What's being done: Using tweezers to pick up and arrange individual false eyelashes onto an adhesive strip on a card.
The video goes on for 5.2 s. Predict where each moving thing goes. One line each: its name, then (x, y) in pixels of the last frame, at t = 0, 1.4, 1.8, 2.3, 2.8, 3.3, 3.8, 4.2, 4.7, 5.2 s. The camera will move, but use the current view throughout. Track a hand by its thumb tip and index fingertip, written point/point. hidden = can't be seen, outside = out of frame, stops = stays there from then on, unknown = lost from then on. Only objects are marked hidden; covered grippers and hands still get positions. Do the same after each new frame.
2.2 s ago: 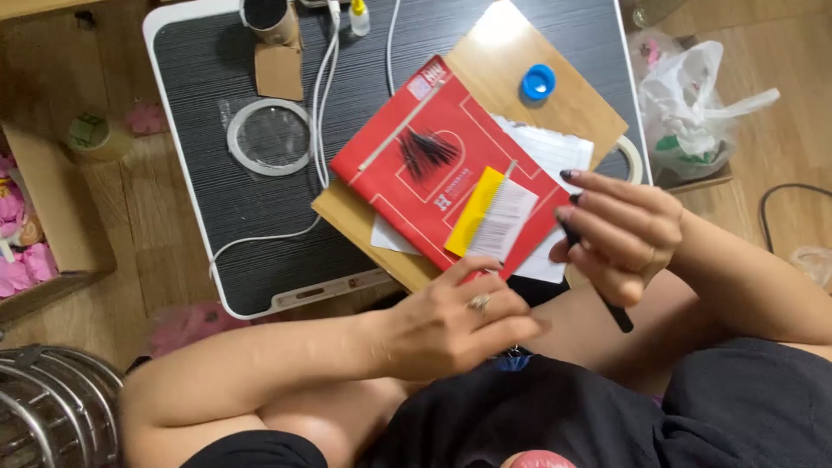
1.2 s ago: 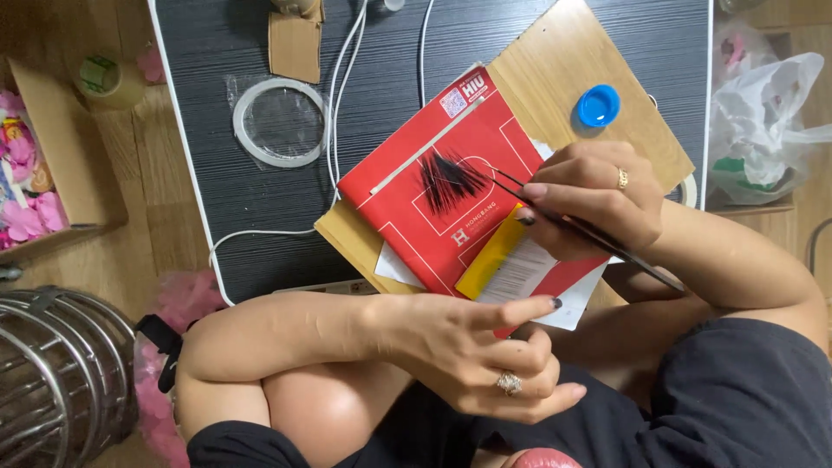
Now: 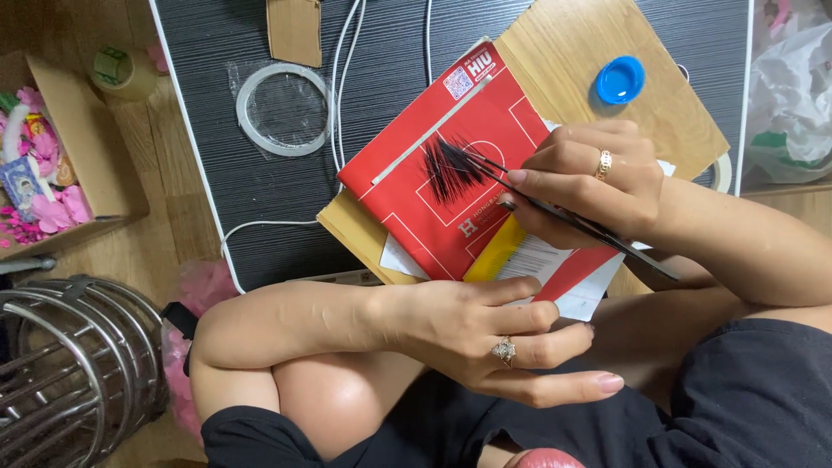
black tweezers: (572, 217) (585, 163) (600, 109) (604, 145) (593, 154) (604, 154) (618, 147) (755, 117) (751, 156) (721, 173)
left hand: (569, 388)/(615, 385) (566, 339)/(596, 326) (558, 337)/(585, 319) (559, 306)/(543, 299) (537, 269)/(502, 281) (528, 270)/(523, 277) (541, 253)/(517, 223) (534, 232)/(515, 195) (535, 239)/(509, 187) (539, 236)/(517, 184)
right hand: (506, 192)/(515, 177) (507, 136)/(524, 129) (524, 118)/(520, 106) (520, 133)/(530, 129) (519, 139)/(527, 139) (527, 130)/(532, 132) (536, 125)/(542, 122) (688, 85)/(705, 75) (687, 124)/(682, 96) (675, 142)/(671, 126)

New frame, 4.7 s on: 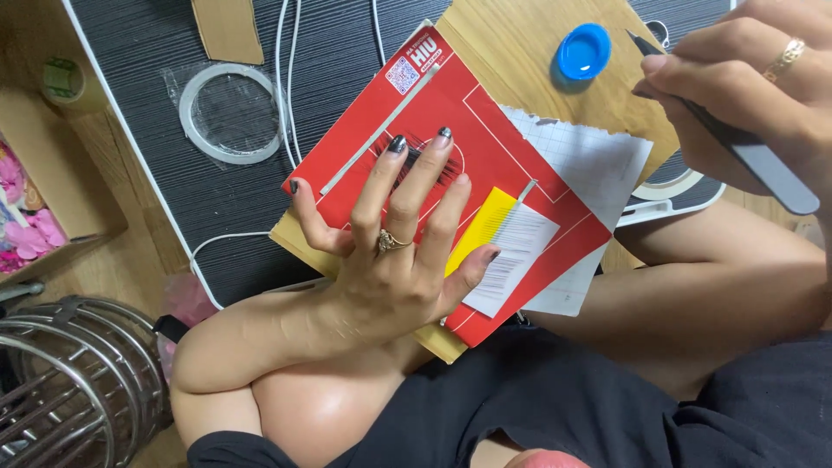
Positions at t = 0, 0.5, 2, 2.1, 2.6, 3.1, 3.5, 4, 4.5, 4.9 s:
black tweezers: (725, 126) (692, 149) (678, 155) (685, 160) outside (829, 83) (831, 76) (823, 91) (703, 173) (647, 239)
left hand: (493, 239)/(460, 184) (498, 235)/(467, 181) (497, 250)/(477, 203) (493, 248)/(478, 204) (489, 243)/(467, 205) (472, 231)/(465, 211) (482, 235)/(469, 210) (468, 260)/(443, 287) (473, 269)/(458, 260) (443, 276)/(444, 264)
right hand: (654, 94)/(645, 62) (639, 117)/(636, 98) (621, 104)/(648, 115) (629, 108)/(650, 118) (800, 134)/(803, 111) (762, 82)/(747, 67) (770, 72)/(749, 67) (756, 90)/(737, 76) (633, 188)/(640, 194) (600, 233)/(600, 233)

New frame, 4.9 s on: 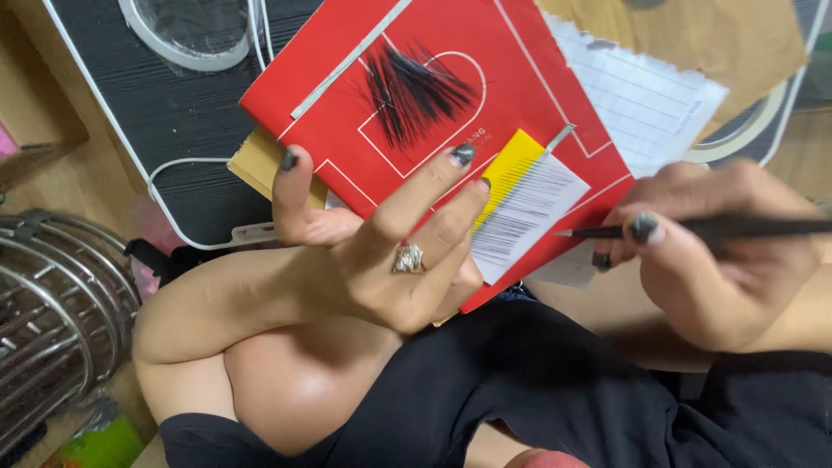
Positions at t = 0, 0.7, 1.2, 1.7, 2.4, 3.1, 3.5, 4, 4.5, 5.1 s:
black tweezers: (709, 229) (661, 245) (646, 246) (645, 246) (643, 253) (643, 259) (644, 239) (698, 229) (675, 236) (686, 213)
left hand: (449, 252)/(450, 233) (452, 225)/(433, 209) (466, 219)/(434, 172) (469, 200)/(432, 173) (437, 152)/(416, 114) (487, 235)/(470, 159) (529, 285)/(533, 161) (519, 322)/(470, 238) (492, 252)/(477, 227) (494, 256)/(506, 227)
right hand: (649, 214)/(647, 213) (636, 235)/(619, 220) (632, 249)/(615, 226) (619, 253)/(607, 230) (618, 256)/(606, 232) (614, 266)/(597, 233) (623, 243)/(609, 204) (602, 224)/(597, 220) (583, 229)/(584, 227) (595, 221)/(598, 220)

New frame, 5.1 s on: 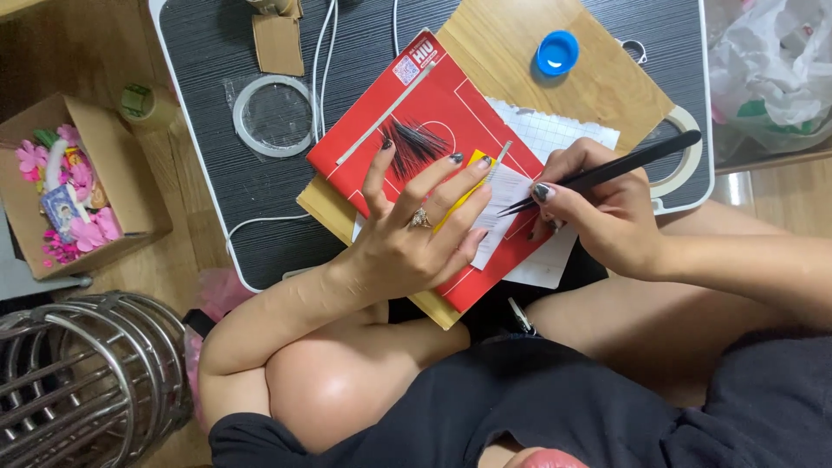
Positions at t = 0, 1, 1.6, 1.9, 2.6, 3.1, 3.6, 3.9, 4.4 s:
black tweezers: (601, 174) (595, 173) (591, 172) (605, 143) (577, 118) (545, 112) (550, 108) (561, 107) (555, 112)
left hand: (480, 222)/(483, 195) (463, 223)/(451, 248) (456, 234)/(443, 260) (429, 252)/(424, 273) (463, 213)/(454, 198) (459, 200)/(442, 147) (482, 292)/(488, 229) (464, 285)/(459, 222) (439, 232)/(418, 165)
right hand: (544, 188)/(549, 192) (538, 194)/(541, 194) (534, 197)/(537, 200) (529, 161)/(534, 157) (518, 108)/(526, 101) (483, 126)/(485, 111) (487, 121)/(492, 108) (494, 113)/(506, 100) (487, 119)/(495, 109)

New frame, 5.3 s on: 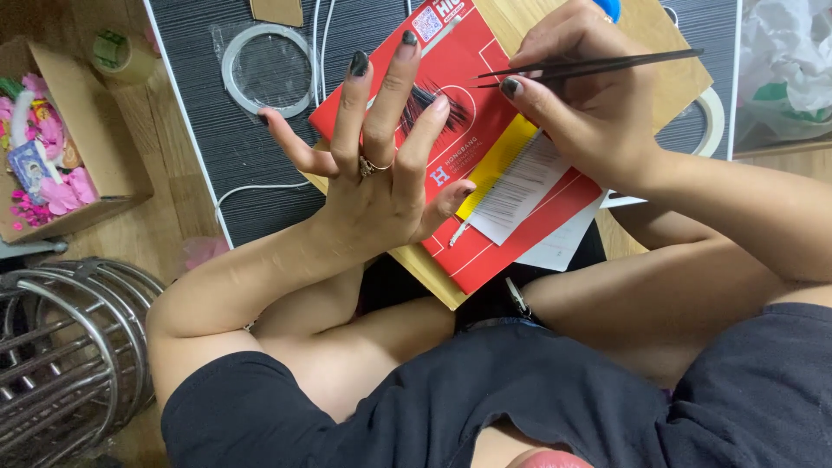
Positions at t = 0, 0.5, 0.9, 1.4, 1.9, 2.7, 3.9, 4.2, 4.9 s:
black tweezers: (591, 66) (592, 67) (589, 68) (603, 67) (593, 75) (659, 124) (647, 93) (685, 97) (636, 135)
left hand: (472, 187)/(439, 113) (472, 184)/(441, 116) (473, 184)/(442, 115) (466, 180)/(443, 112) (465, 177)/(444, 116) (460, 165)/(449, 115) (473, 197)/(461, 142) (477, 194)/(463, 145) (488, 223)/(470, 168)
right hand: (511, 74)/(522, 64) (510, 75)/(520, 67) (508, 77)/(521, 67) (521, 75)/(536, 76) (517, 83)/(527, 83) (586, 63)/(588, 77) (645, 19)/(658, 48) (681, 16)/(680, 44) (597, 145)/(614, 142)

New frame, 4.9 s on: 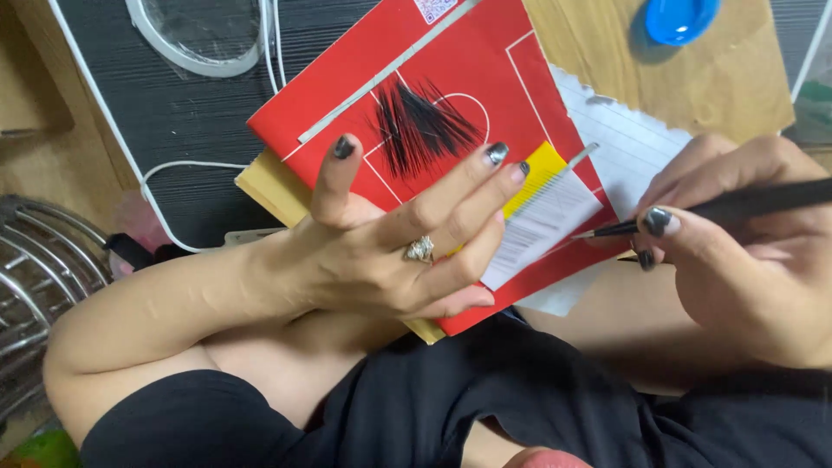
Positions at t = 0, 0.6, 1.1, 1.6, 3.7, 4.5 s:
black tweezers: (715, 212) (673, 187) (652, 198) (641, 188) (689, 171) (718, 150)
left hand: (498, 300)/(481, 217) (500, 285)/(475, 197) (505, 292)/(475, 194) (505, 287)/(474, 192) (504, 283)/(479, 196) (501, 297)/(489, 212)
right hand: (656, 210)/(678, 209) (607, 217)/(612, 212) (592, 230)/(595, 218) (582, 222)/(586, 213) (596, 220)/(602, 218) (613, 223)/(609, 222)

